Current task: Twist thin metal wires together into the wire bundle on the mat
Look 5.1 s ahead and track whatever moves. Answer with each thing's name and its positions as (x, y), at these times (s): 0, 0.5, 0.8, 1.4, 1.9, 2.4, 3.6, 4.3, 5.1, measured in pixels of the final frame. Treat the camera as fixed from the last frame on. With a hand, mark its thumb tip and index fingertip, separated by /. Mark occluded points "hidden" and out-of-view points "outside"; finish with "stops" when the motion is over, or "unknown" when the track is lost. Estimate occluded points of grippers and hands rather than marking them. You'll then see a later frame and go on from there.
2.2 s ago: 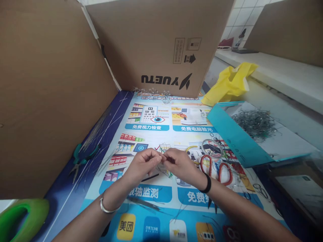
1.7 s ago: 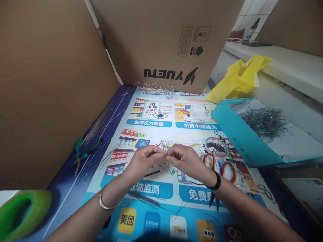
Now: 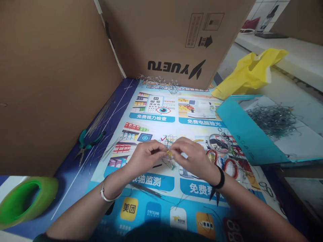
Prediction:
tangled thin wire bundle with colored ties: (169, 151) (171, 153) (172, 153) (171, 158) (170, 157) (170, 154) (173, 174) (171, 172) (167, 170)
right hand: (175, 150)/(171, 153) (172, 155)/(169, 156) (185, 146)/(181, 147) (172, 151)/(167, 152) (173, 153)/(170, 158) (171, 161)/(169, 162) (172, 153)/(166, 154) (174, 155)/(171, 159) (177, 156)/(174, 161)

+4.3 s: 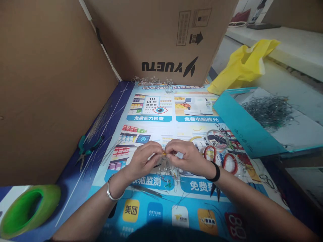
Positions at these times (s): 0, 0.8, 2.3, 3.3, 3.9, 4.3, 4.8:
right hand: (171, 154)/(168, 158) (174, 155)/(171, 160) (169, 154)/(165, 153) (168, 154)/(165, 157) (164, 155)/(166, 157) (164, 156)/(167, 158) (169, 156)/(167, 157)

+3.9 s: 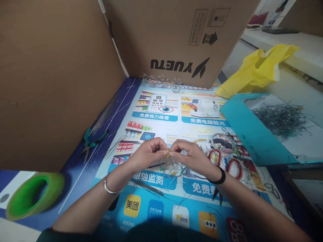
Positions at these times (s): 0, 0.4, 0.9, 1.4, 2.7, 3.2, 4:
left hand: (170, 152)/(166, 152) (170, 153)/(166, 154) (169, 158)/(169, 153) (170, 158)/(168, 154) (164, 151)/(164, 149) (169, 151)/(163, 148) (157, 157)/(146, 151)
right hand: (170, 154)/(172, 156) (170, 155)/(172, 157) (174, 156)/(173, 157) (174, 156)/(172, 157) (171, 156)/(171, 160) (170, 153)/(169, 154) (195, 158)/(192, 155)

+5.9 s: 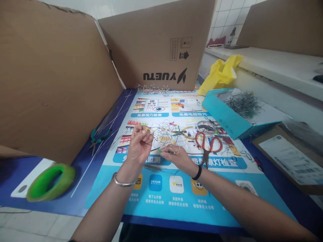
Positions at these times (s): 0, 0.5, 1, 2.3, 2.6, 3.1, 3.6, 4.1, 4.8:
tangled thin wire bundle with colored ties: (163, 132) (161, 129) (161, 130) (157, 142) (159, 142) (159, 142) (159, 140) (161, 136) (159, 132)
right hand: (161, 154)/(161, 155) (172, 149)/(173, 153) (180, 143)/(184, 148) (177, 140)/(178, 144) (177, 141)/(177, 144) (171, 146)/(173, 144) (176, 142)/(174, 142) (183, 135)/(181, 135) (242, 117)/(242, 116)

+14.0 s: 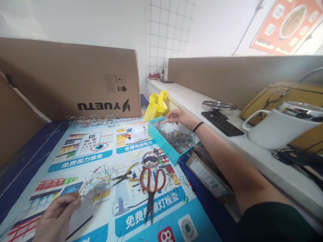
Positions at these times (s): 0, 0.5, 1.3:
tangled thin wire bundle with colored ties: (97, 183) (90, 190) (86, 188)
short red-coated wire piece: (165, 122) (133, 157) (96, 216)
left hand: (79, 203)/(72, 202) (78, 200)/(74, 200) (78, 215)/(78, 210)
right hand: (168, 121)/(167, 119) (138, 160)/(138, 156) (99, 212)/(105, 206)

